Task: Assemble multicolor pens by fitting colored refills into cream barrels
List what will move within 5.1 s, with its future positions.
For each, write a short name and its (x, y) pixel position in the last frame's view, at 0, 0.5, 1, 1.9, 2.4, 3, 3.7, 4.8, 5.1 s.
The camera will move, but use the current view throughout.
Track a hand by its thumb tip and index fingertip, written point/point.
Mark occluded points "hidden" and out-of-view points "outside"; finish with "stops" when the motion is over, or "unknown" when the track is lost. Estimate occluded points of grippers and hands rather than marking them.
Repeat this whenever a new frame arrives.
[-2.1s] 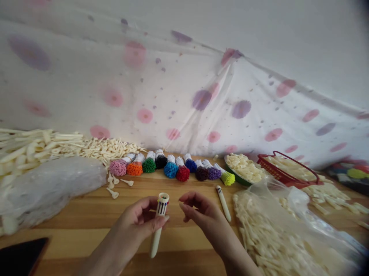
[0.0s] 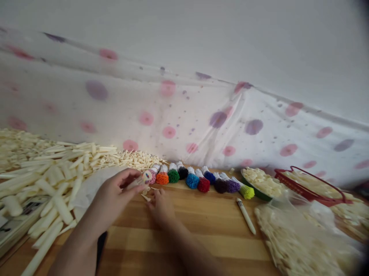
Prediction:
cream pen barrel with colored refills: (140, 181) (150, 188) (179, 203) (186, 210) (190, 213) (189, 213) (190, 214) (198, 221) (197, 219)
cream pen plunger: (146, 198) (170, 190) (227, 214) (201, 212) (205, 211) (204, 209) (206, 207) (227, 227) (220, 221)
left hand: (145, 183)/(143, 179) (149, 189)/(150, 185) (178, 203)/(181, 201) (186, 212)/(189, 208) (190, 218)/(192, 217) (192, 218)/(194, 219) (196, 217)/(194, 219) (203, 227)/(201, 222) (200, 224)/(200, 219)
right hand: (148, 203)/(149, 196) (171, 194)/(171, 193) (221, 223)/(219, 209) (196, 218)/(198, 216) (206, 202)/(210, 219) (205, 205)/(211, 229) (205, 203)/(208, 205) (223, 222)/(225, 229) (215, 218)/(217, 223)

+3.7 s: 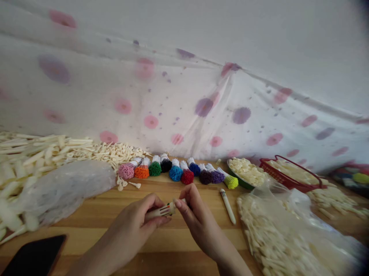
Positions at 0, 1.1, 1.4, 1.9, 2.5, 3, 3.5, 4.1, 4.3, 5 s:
cream pen barrel with colored refills: (159, 212) (163, 222) (163, 219) (160, 212) (161, 214) (164, 215) (162, 209) (166, 219) (162, 231) (164, 224)
cream pen plunger: (174, 205) (180, 234) (175, 226) (176, 213) (179, 212) (179, 211) (177, 203) stops
left hand: (165, 216)/(163, 218) (168, 229)/(165, 223) (167, 224)/(165, 219) (167, 216)/(166, 214) (168, 218)/(169, 221) (171, 217)/(174, 221) (170, 212)/(171, 212) (174, 208)/(174, 221) (178, 211)/(176, 223) (178, 213)/(172, 218)
right hand: (176, 199)/(180, 202) (182, 226)/(189, 232) (174, 221)/(182, 224) (178, 204)/(178, 201) (182, 204)/(176, 202) (181, 201)/(177, 204) (179, 193)/(176, 196) (178, 194)/(175, 203) (179, 193)/(177, 201) (177, 202)/(176, 203)

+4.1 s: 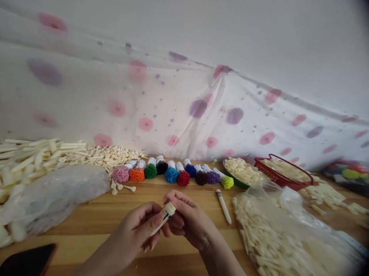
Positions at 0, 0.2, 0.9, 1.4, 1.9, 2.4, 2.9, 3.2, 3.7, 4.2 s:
cream pen barrel with colored refills: (159, 223) (155, 236) (157, 228) (155, 234) (155, 233) (158, 212) (154, 211) (153, 209) (157, 206) (156, 212)
cream pen plunger: (171, 208) (172, 209) (170, 207) (172, 203) (170, 204) (166, 203) (164, 207) (165, 204) (165, 199) (163, 208)
left hand: (167, 211)/(168, 225) (170, 215)/(170, 226) (171, 216)/(165, 221) (167, 208)/(171, 223) (169, 210)/(168, 221) (169, 210)/(165, 215) (162, 215)/(160, 213) (161, 212)/(159, 212) (162, 205)/(161, 210) (162, 214)/(158, 210)
right hand: (171, 197)/(168, 206) (172, 196)/(170, 204) (169, 206)/(169, 207) (175, 195)/(171, 197) (170, 200)/(168, 201) (165, 200)/(172, 203) (160, 200)/(175, 212) (166, 192)/(175, 211) (175, 186)/(169, 207) (219, 193)/(222, 191)

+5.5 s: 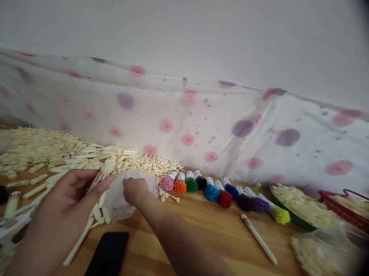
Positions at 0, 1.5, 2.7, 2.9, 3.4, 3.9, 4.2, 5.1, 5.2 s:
cream pen barrel with colored refills: (98, 181) (193, 217) (186, 214) (188, 216) (200, 223) (197, 223) (202, 226) (199, 225) (199, 225)
cream pen plunger: (108, 165) (202, 216) (206, 212) (209, 213) (217, 223) (215, 218) (219, 215) (219, 219) (218, 218)
small clear plastic pen tip piece: hidden hidden hidden hidden (224, 228) (226, 219) (234, 218) (226, 221) (226, 220)
left hand: (112, 175)/(101, 176) (200, 220)/(193, 219) (205, 209)/(200, 215) (207, 211)/(201, 215) (216, 216)/(212, 225) (214, 212)/(209, 220) (217, 211)/(210, 224) stops
right hand: (122, 193)/(122, 187) (206, 216)/(207, 225) (223, 215)/(215, 211) (227, 213)/(223, 211) (225, 233)/(229, 237) (230, 222)/(223, 219) (236, 218)/(237, 225) (229, 210)/(231, 236) (232, 209)/(227, 230)

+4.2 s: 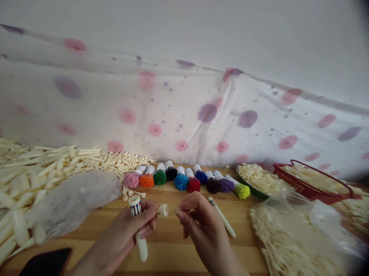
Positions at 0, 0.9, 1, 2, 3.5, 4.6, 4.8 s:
cream pen barrel with colored refills: (139, 227) (142, 226) (142, 226) (143, 225) (146, 214) (138, 207) (141, 208)
cream pen plunger: (163, 210) (167, 213) (167, 212) (166, 209) (167, 204) (161, 200) (163, 202)
small clear plastic pen tip piece: (178, 210) (174, 213) (175, 212) (172, 208) (172, 203) (167, 199) (169, 201)
left hand: (158, 206)/(154, 221) (164, 208)/(159, 223) (164, 207)/(159, 221) (163, 205)/(157, 222) (161, 207)/(157, 222) (160, 198)/(153, 217) (163, 200)/(155, 220)
right hand: (179, 210)/(180, 216) (177, 201)/(180, 228) (180, 200)/(177, 223) (174, 201)/(175, 219) (174, 198)/(175, 213) unknown

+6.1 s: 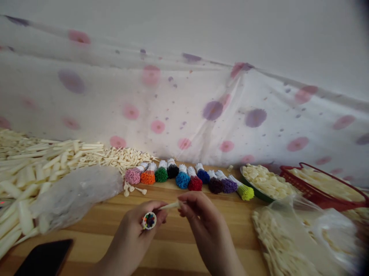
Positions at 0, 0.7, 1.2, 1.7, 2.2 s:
cream pen barrel with colored refills: (149, 222) (154, 231) (156, 228) (160, 223) (166, 221)
cream pen plunger: (173, 205) (168, 216) (165, 226) (172, 214) (180, 214)
small clear plastic pen tip piece: (174, 211) (173, 219) (171, 227) (175, 212) (184, 212)
left hand: (165, 211)/(168, 212) (163, 215)/(165, 225) (150, 229)/(164, 228) (160, 233)/(167, 220) (169, 228)/(173, 226)

